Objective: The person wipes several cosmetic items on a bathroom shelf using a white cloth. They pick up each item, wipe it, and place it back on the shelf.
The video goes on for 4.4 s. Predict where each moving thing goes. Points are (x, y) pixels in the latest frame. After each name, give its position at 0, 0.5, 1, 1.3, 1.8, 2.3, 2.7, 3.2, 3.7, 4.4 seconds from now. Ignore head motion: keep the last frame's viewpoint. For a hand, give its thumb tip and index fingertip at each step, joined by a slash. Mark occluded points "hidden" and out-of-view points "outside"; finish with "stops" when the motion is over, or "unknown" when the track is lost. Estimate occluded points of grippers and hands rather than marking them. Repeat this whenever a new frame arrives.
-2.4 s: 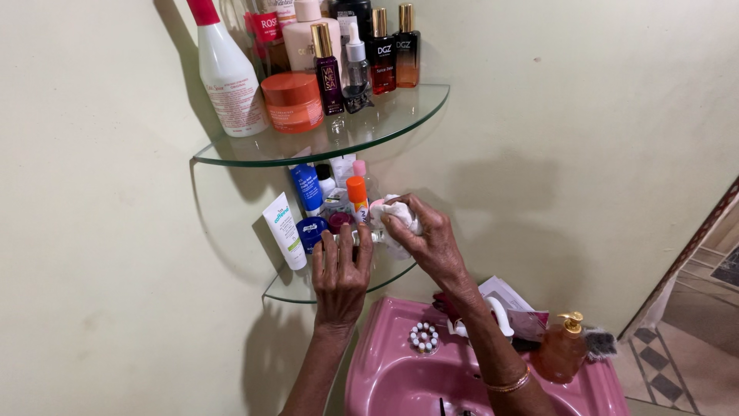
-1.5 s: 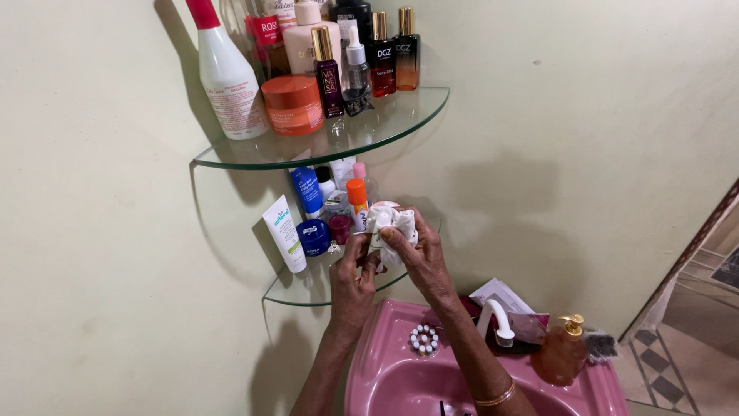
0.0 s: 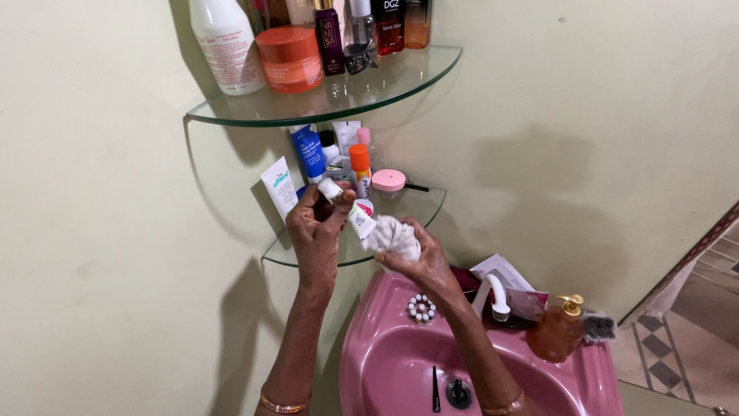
white cloth: (393, 238) (386, 410) (415, 399) (415, 399) (415, 399) (415, 399) (415, 399) (415, 399) (415, 399) (442, 387)
small white and green tube: (349, 208) (358, 220) (385, 211) (329, 196) (316, 194) (313, 192) (306, 197) (306, 194) (304, 201) (304, 201)
left hand: (348, 192)/(345, 187) (345, 204)/(331, 205) (372, 208)/(362, 208) (326, 225)/(322, 212) (314, 221)/(313, 212) (302, 216)/(290, 210) (302, 220)/(281, 209) (303, 219)/(278, 206) (334, 280)/(319, 270) (408, 370)/(406, 368)
right hand: (380, 264)/(389, 233) (382, 406)/(378, 393) (399, 207)/(401, 193) (325, 188)/(327, 172) (314, 195)/(314, 175) (316, 202)/(325, 192) (312, 207)/(317, 195) (316, 207)/(315, 190) (386, 262)/(384, 250) (427, 398)/(426, 383)

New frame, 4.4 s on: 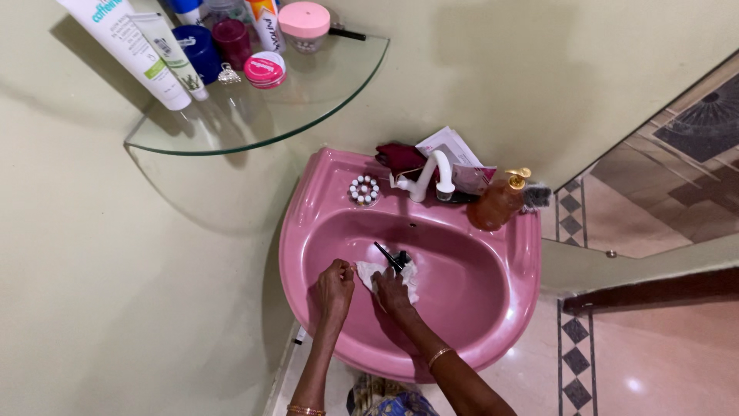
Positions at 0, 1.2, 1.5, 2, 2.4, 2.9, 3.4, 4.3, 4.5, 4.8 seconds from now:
white cloth: (388, 278) (417, 265) (359, 180) (341, 177) (323, 178) (303, 177) (326, 123) (265, 134) (290, 118) (272, 127)
long black hair clip: (388, 258) (373, 222) (341, 211) (304, 180) (290, 145) (267, 158) (228, 123) (277, 105) (299, 92) (272, 92)
left hand: (351, 268)/(349, 266) (372, 229)/(375, 228) (348, 208)/(346, 191) (316, 192)/(309, 175) (311, 172)/(308, 154) (260, 177)/(257, 127) (218, 154)/(203, 116) (277, 151)/(287, 150) (296, 162)/(297, 141) (288, 157)/(281, 145)
right hand: (373, 289)/(373, 276) (415, 260)/(423, 245) (355, 187)/(359, 171) (353, 170)/(341, 167) (326, 167)/(316, 156) (305, 164)/(302, 152) (345, 123)/(335, 116) (285, 131)/(279, 118) (303, 109)/(297, 103) (294, 128)/(282, 121)

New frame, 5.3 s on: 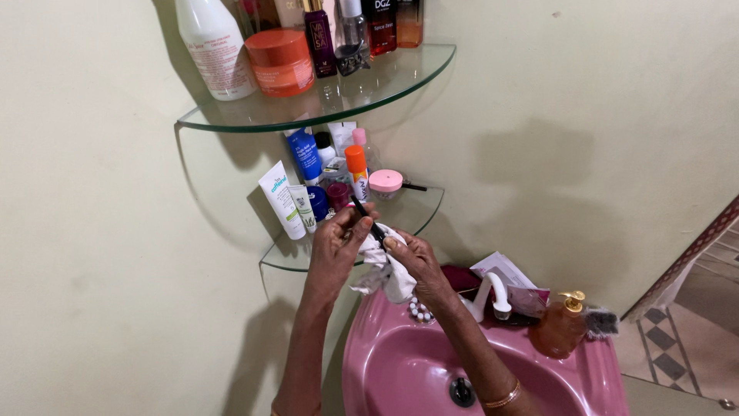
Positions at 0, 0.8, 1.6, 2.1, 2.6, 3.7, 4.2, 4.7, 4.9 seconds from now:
white cloth: (388, 263) (397, 245) (381, 231) (392, 247) (393, 243) (404, 249) (395, 252) (393, 219) (391, 220)
long black hair clip: (371, 223) (371, 253) (361, 227) (367, 233) (372, 218) (375, 217) (361, 222) (377, 237) (372, 241)
left hand: (368, 220)/(368, 210) (402, 259)/(394, 250) (351, 204)/(363, 190) (354, 205)/(370, 213) (374, 207)/(382, 206) (383, 224)/(377, 205) (374, 224)/(363, 217) (373, 248)/(364, 231) (373, 249)/(365, 234)
right hand: (391, 243)/(374, 239) (424, 240)/(403, 229) (396, 251)/(390, 222) (388, 252)/(397, 235) (384, 260)/(398, 230) (394, 247)/(401, 229) (435, 244)/(412, 227) (386, 230)/(389, 197) (388, 223)/(387, 199)

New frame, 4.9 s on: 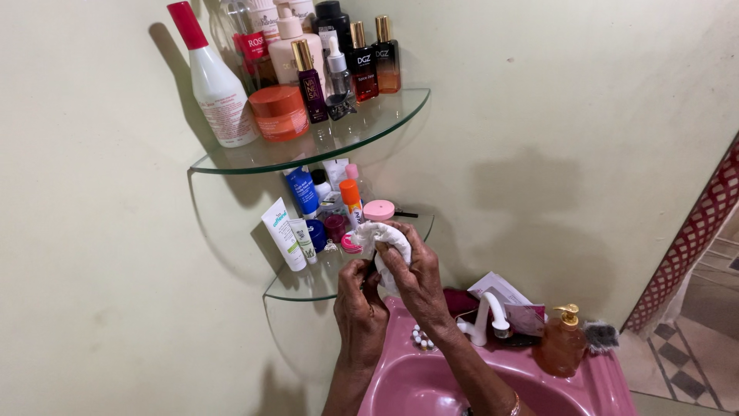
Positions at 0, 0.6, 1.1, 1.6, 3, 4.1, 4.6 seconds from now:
white cloth: (386, 246) (383, 274) (387, 269) (374, 254) (386, 249) (383, 271) (382, 266)
long black hair clip: (371, 267) (357, 247) (362, 254) (363, 272) (354, 258) (378, 265) (377, 248)
left hand: (372, 276)/(363, 261) (363, 260)/(359, 242) (359, 250)/(366, 243) (363, 271)/(366, 254) (345, 264)/(338, 233) (371, 273)/(377, 278) (364, 257)/(352, 248)
right hand: (384, 249)/(382, 228) (388, 263)/(380, 244) (390, 252)/(378, 249) (379, 283)/(382, 247) (377, 262)/(380, 235) (388, 254)/(367, 235) (373, 262)/(374, 233)

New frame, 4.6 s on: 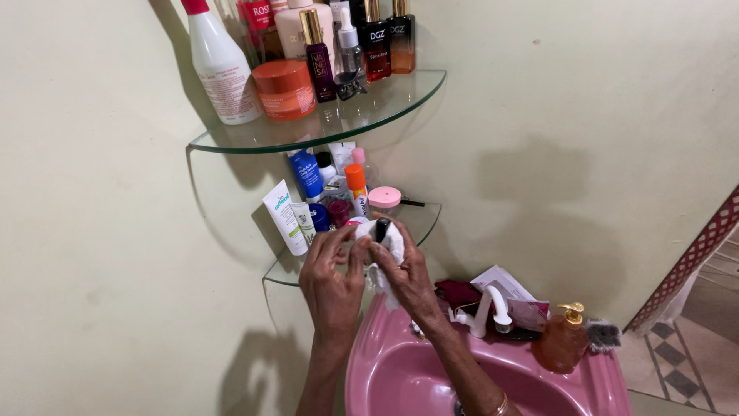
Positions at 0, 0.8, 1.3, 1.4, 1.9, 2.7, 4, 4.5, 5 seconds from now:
white cloth: (383, 252) (390, 269) (392, 265) (390, 265) (393, 254) (389, 238) (381, 238) (377, 252) (386, 263)
long black hair clip: (380, 233) (372, 236) (370, 221) (368, 220) (358, 224) (397, 225) (381, 224) (377, 218) (371, 210)
left hand: (366, 243)/(354, 232) (375, 217)/(374, 215) (371, 216)/(367, 204) (370, 217)/(364, 201) (348, 221)/(335, 201) (373, 261)/(375, 247) (370, 252)/(379, 250) (374, 204)/(376, 202) (370, 204)/(376, 200)
right hand: (374, 247)/(377, 218) (390, 237)/(376, 212) (385, 250)/(381, 225) (387, 248)/(382, 225) (392, 237)/(391, 215) (392, 233)/(393, 214) (385, 230)/(376, 215) (367, 241)/(363, 222) (381, 238)/(369, 243)

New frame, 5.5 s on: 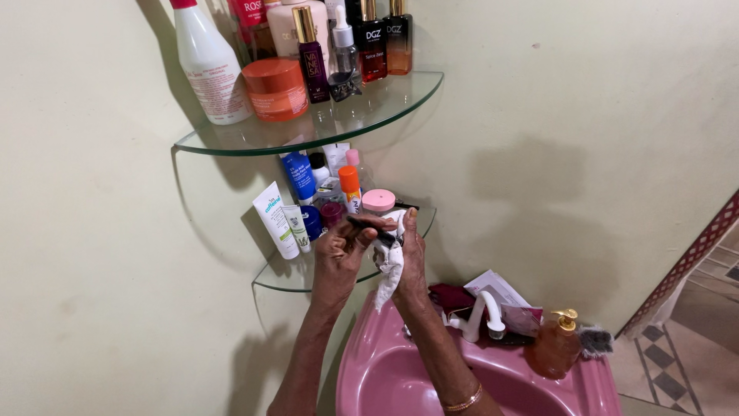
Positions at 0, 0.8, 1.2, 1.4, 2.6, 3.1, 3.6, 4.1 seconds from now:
white cloth: (389, 260) (382, 238) (397, 241) (403, 243) (388, 233) (395, 225) (421, 215) (386, 268)
long black hair clip: (373, 231) (349, 219) (366, 221) (371, 226) (381, 219) (377, 245) (371, 248) (364, 237)
left hand: (375, 228)/(381, 222) (351, 210)/(354, 218) (351, 213)/(363, 212) (354, 213)/(367, 214) (368, 255)/(367, 228) (377, 265)/(376, 238) (372, 262)/(370, 251) (362, 244)/(354, 212)
right hand: (415, 213)/(385, 228) (376, 243)/(384, 219) (415, 234)/(410, 216) (422, 221)/(413, 207) (374, 238)/(392, 205) (392, 218)/(393, 207) (427, 196)/(421, 188) (385, 238)/(371, 237)

